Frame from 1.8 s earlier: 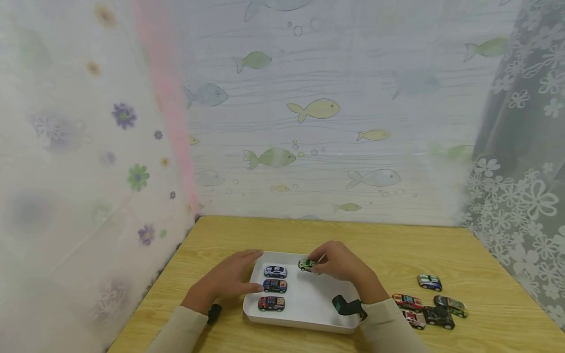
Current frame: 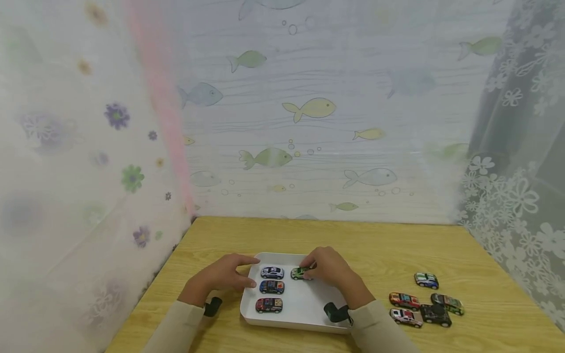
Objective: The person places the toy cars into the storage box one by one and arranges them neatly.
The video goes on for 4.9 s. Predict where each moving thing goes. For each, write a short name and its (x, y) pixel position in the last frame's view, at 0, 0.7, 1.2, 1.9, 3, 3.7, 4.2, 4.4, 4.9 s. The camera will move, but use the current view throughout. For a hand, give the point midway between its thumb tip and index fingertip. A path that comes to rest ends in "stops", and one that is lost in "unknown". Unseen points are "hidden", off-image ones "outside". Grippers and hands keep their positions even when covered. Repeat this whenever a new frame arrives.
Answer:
right hand: (300, 273) (299, 273) (300, 272) (324, 264) (394, 283) (400, 298) (397, 300) stops

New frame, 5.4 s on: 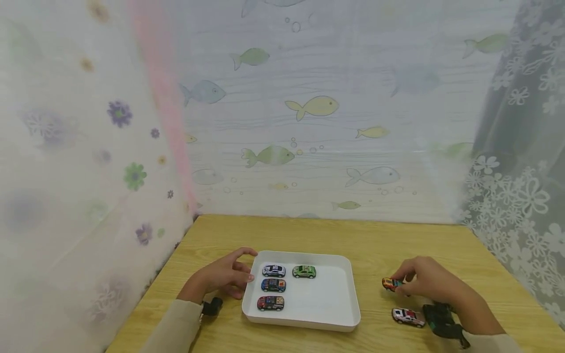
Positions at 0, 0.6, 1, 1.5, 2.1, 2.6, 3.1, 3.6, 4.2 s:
red and yellow toy car: (395, 285) (372, 271) (358, 266) (342, 260) (324, 267) (314, 275) (312, 283) (310, 287) (310, 288)
right hand: (390, 288) (367, 273) (354, 268) (338, 264) (320, 270) (309, 276) (308, 283) stops

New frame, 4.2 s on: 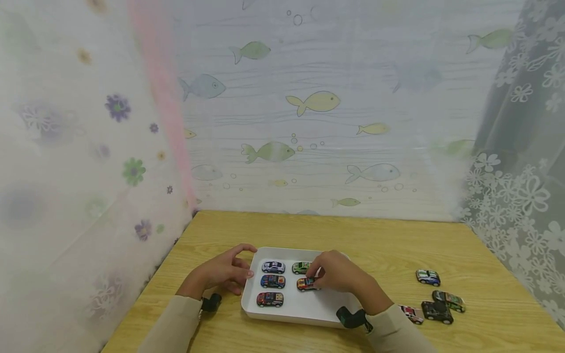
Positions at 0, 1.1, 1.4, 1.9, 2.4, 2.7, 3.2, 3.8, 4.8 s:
white and red toy car: (411, 314) (411, 314) (411, 314) (411, 314) (411, 314) (411, 314) (411, 314) (404, 311) (326, 290)
right hand: (308, 282) (309, 284) (310, 285) (321, 276) (358, 268) (379, 272) (395, 297) (399, 309) (321, 292)

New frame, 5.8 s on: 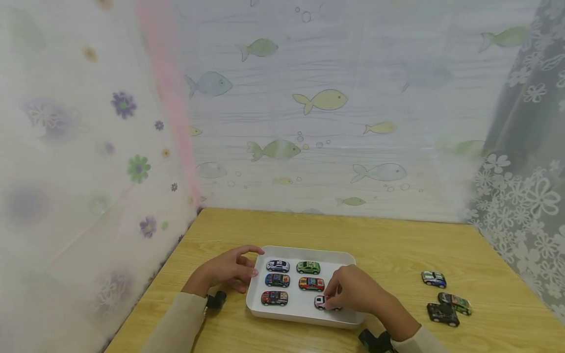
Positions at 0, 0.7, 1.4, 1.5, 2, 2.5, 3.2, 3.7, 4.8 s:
right hand: (322, 303) (329, 292) (365, 274) (368, 272) (390, 262) (412, 259) (435, 267) (432, 277) (427, 282)

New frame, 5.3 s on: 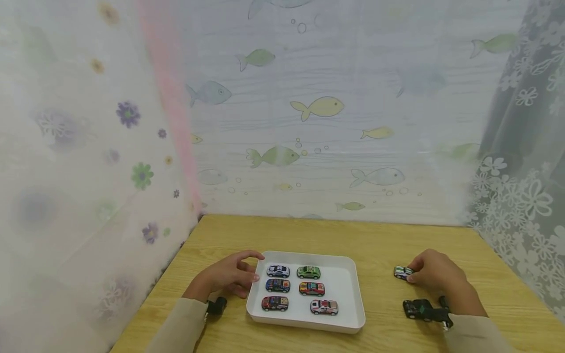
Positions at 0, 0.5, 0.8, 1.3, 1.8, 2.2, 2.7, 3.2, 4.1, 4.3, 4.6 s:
blue, white and green toy car: (405, 274) (395, 270) (392, 268) (382, 261) (367, 254) (352, 252) (340, 262) (337, 273) stops
black toy car: (418, 310) (408, 306) stops
right hand: (404, 275) (395, 271) (392, 269) (382, 261) (367, 254) (353, 251) (340, 261) (337, 271) stops

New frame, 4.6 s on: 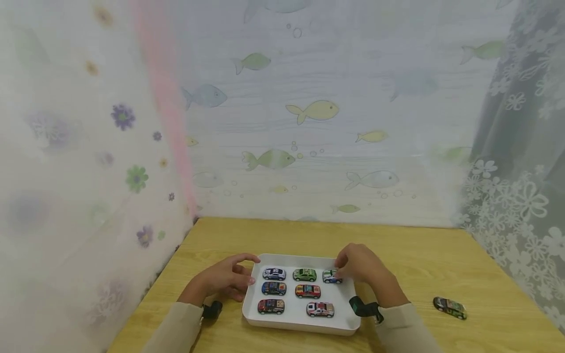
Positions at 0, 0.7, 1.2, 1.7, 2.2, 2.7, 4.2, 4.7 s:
dark green patterned toy car: (450, 308) (450, 308) (450, 308) (450, 308) (448, 305) (447, 305) (403, 282) (384, 275)
right hand: (334, 272) (358, 257) (401, 267) (440, 290) (444, 304) (442, 304) (400, 283) (381, 276)

